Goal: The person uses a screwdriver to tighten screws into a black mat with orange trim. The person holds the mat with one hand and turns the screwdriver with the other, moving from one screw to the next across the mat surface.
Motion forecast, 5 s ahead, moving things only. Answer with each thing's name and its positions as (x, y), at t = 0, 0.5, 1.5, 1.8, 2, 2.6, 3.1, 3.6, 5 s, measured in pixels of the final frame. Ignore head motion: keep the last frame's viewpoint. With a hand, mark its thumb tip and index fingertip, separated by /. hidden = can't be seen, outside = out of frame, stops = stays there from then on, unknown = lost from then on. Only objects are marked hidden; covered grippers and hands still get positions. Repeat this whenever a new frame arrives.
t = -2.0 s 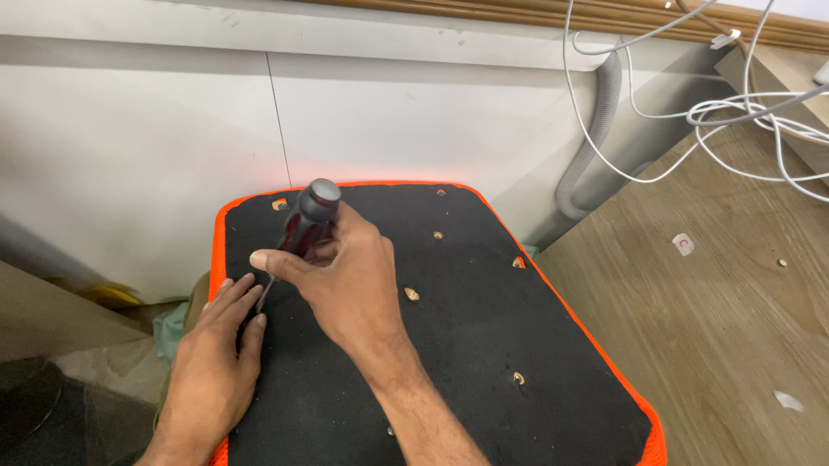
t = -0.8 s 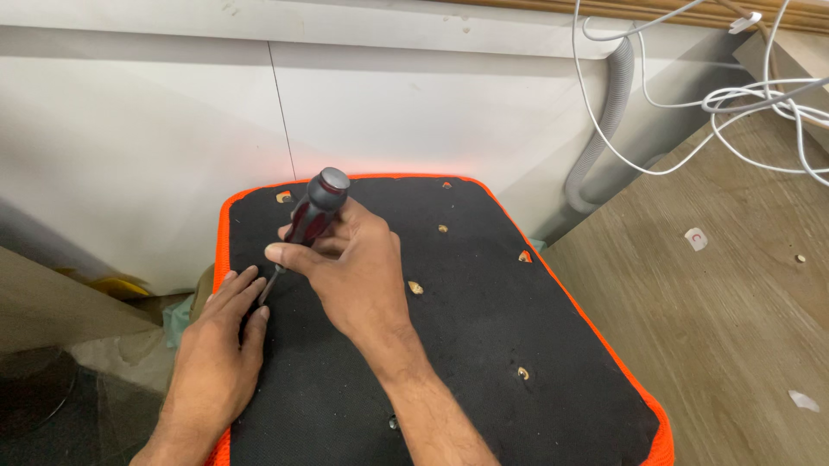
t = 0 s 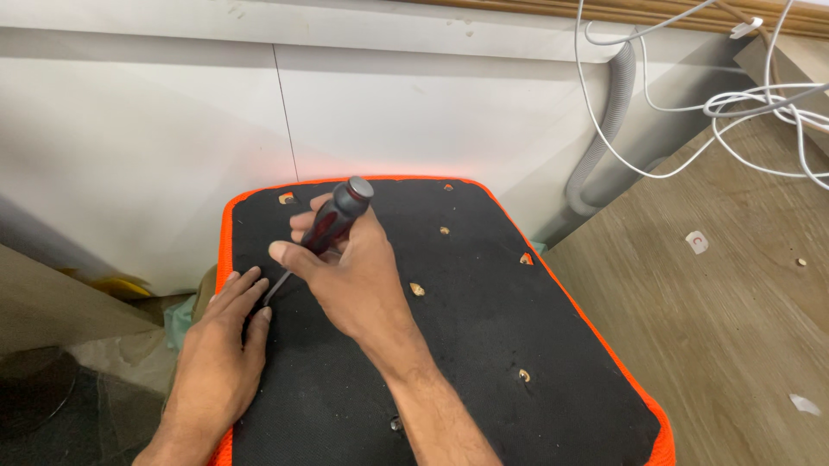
black and red screwdriver: (324, 233) (307, 231) (295, 226) (299, 229) (286, 226) (295, 222) (285, 226) (282, 228) (271, 228)
left hand: (265, 312)/(263, 280) (264, 314)/(262, 281) (263, 313)/(261, 282) (264, 313)/(254, 296) (265, 311)/(253, 300) stops
right hand: (280, 247)/(309, 210) (272, 254)/(294, 221) (276, 249)/(275, 201) (259, 242)/(285, 220) (250, 237)/(279, 216) (266, 237)/(286, 208) (252, 250)/(269, 217) (245, 252)/(270, 225) (250, 243)/(270, 199)

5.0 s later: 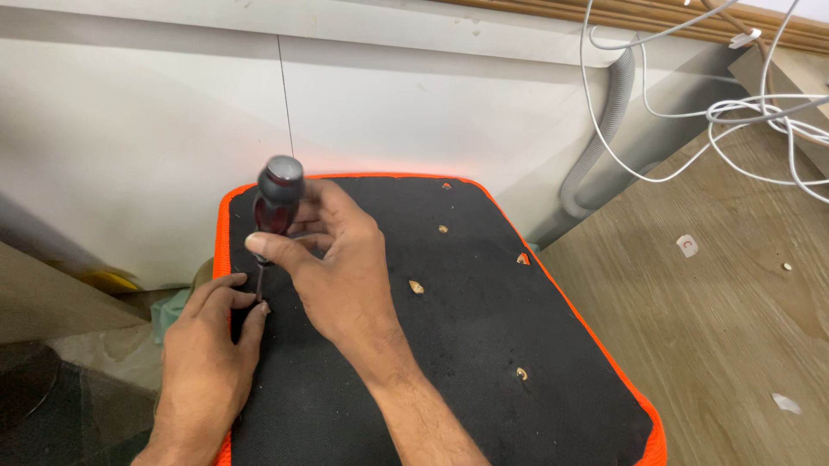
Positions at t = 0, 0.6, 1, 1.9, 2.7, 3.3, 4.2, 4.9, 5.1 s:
black and red screwdriver: (272, 223) (266, 221) (355, 214) (343, 201) (304, 216) (289, 214) (324, 229) (311, 233) (298, 230)
right hand: (251, 237)/(271, 193) (237, 243)/(264, 192) (342, 205)/(340, 198) (326, 206)/(334, 180) (285, 231)/(293, 203) (255, 240)/(284, 219) (292, 232)/(319, 198) (270, 244)/(300, 217) (267, 246)/(284, 210)

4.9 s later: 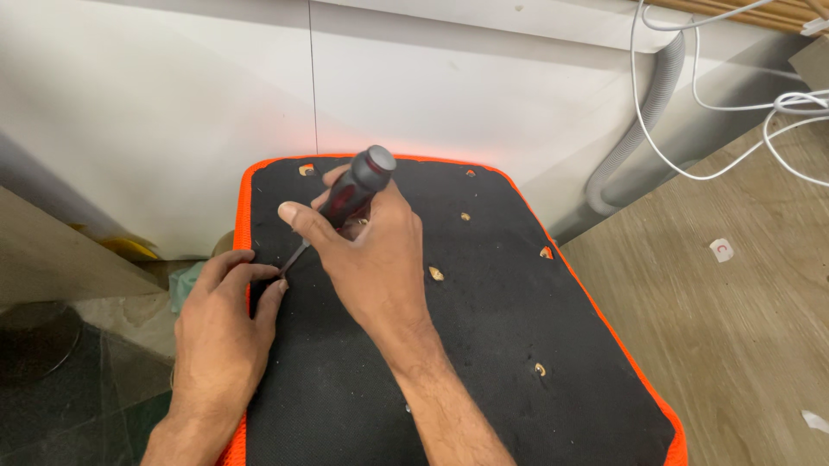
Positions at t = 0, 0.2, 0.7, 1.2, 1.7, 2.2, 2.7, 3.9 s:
black and red screwdriver: (339, 205) (327, 199) (348, 208) (346, 197) (337, 190) (331, 168) (357, 187) (336, 178)
left hand: (281, 285)/(271, 271) (281, 287)/(270, 273) (282, 286)/(272, 272) (282, 283)/(271, 270) (291, 285)/(256, 262) (297, 275)/(264, 265) stops
right hand: (297, 213)/(329, 188) (295, 214)/(313, 179) (309, 218)/(343, 194) (321, 194)/(338, 160) (318, 205)/(324, 170) (307, 172)/(324, 154) (340, 171)/(355, 152) (312, 182)/(334, 153)

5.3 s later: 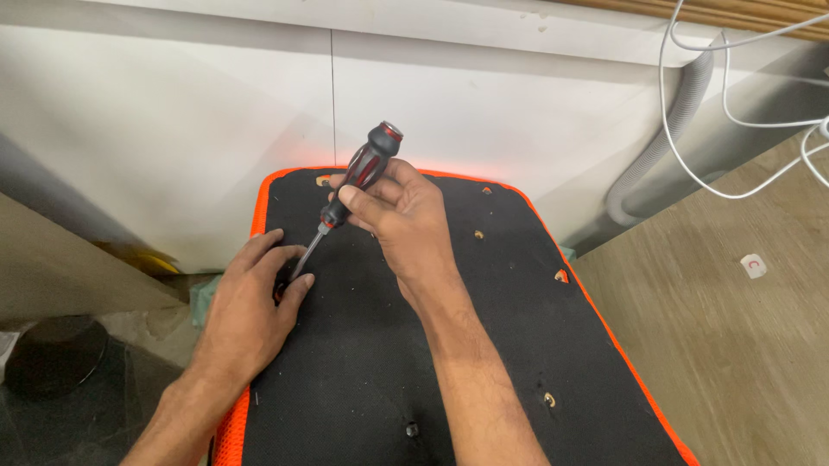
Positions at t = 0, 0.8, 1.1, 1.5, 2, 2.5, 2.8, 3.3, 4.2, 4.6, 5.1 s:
black and red screwdriver: (350, 189) (359, 195) (364, 198) (357, 196) (359, 198) (357, 199) (358, 203) (349, 199) (351, 199) (349, 201) (356, 205)
left hand: (310, 278)/(297, 247) (319, 283)/(315, 238) stops
right hand: (349, 189)/(352, 166) (346, 204)/(352, 175) (348, 200)/(361, 162) (337, 203)/(346, 166) (334, 210)/(354, 186) (338, 212)/(349, 180) (339, 206)/(350, 175) (324, 212)/(345, 188) (326, 216)/(341, 183) (327, 224)/(347, 198) (324, 211)/(339, 176)

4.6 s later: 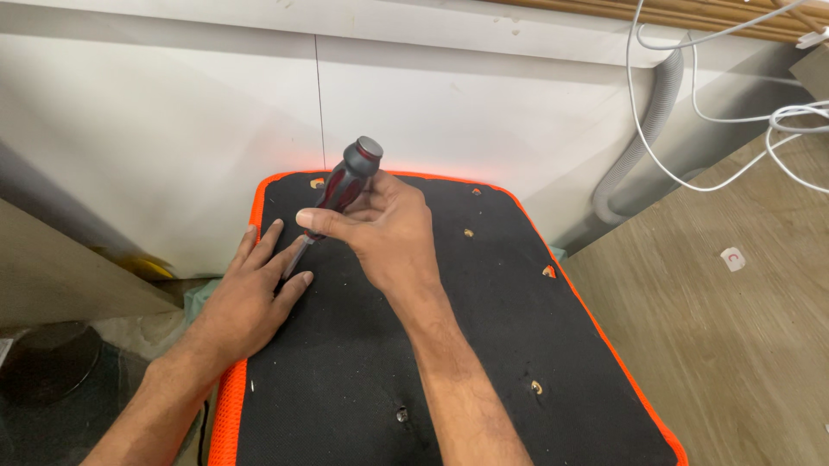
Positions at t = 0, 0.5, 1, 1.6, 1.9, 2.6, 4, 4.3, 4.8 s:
right hand: (314, 221)/(334, 196) (310, 207)/(324, 174) (314, 216)/(330, 185) (309, 212)/(325, 183) (314, 210)/(323, 177) (318, 216)/(335, 186) (315, 215)/(341, 185) (317, 216)/(343, 188) (314, 219)/(327, 184)

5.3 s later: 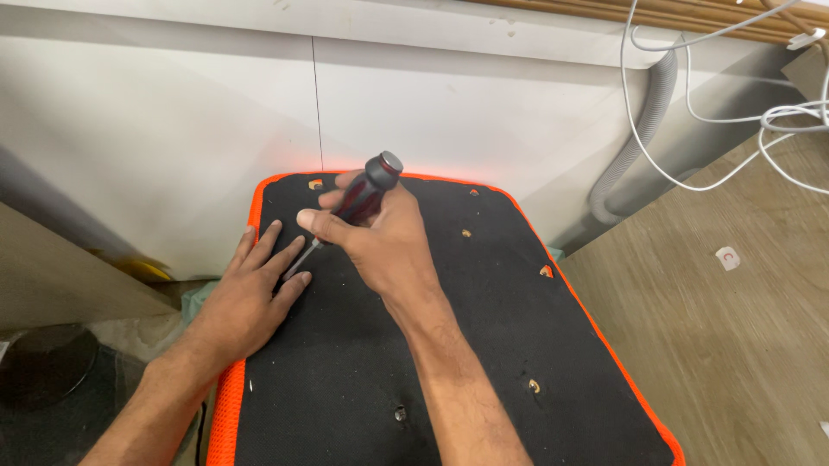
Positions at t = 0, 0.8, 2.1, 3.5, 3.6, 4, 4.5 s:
black and red screwdriver: (347, 211) (332, 200) (347, 207) (391, 205) (417, 218) (463, 282) (460, 278)
left hand: (305, 280)/(300, 238) (304, 280)/(299, 239) (287, 284)/(266, 284) (284, 285)/(269, 282) (285, 282)/(272, 264) (404, 398)/(405, 374) (395, 404)/(389, 382)
right hand: (307, 220)/(336, 188) (305, 218)/(318, 180) (320, 211)/(341, 188) (371, 201)/(388, 182) (403, 203)/(415, 188) (457, 271)/(460, 238) (456, 257)/(451, 238)

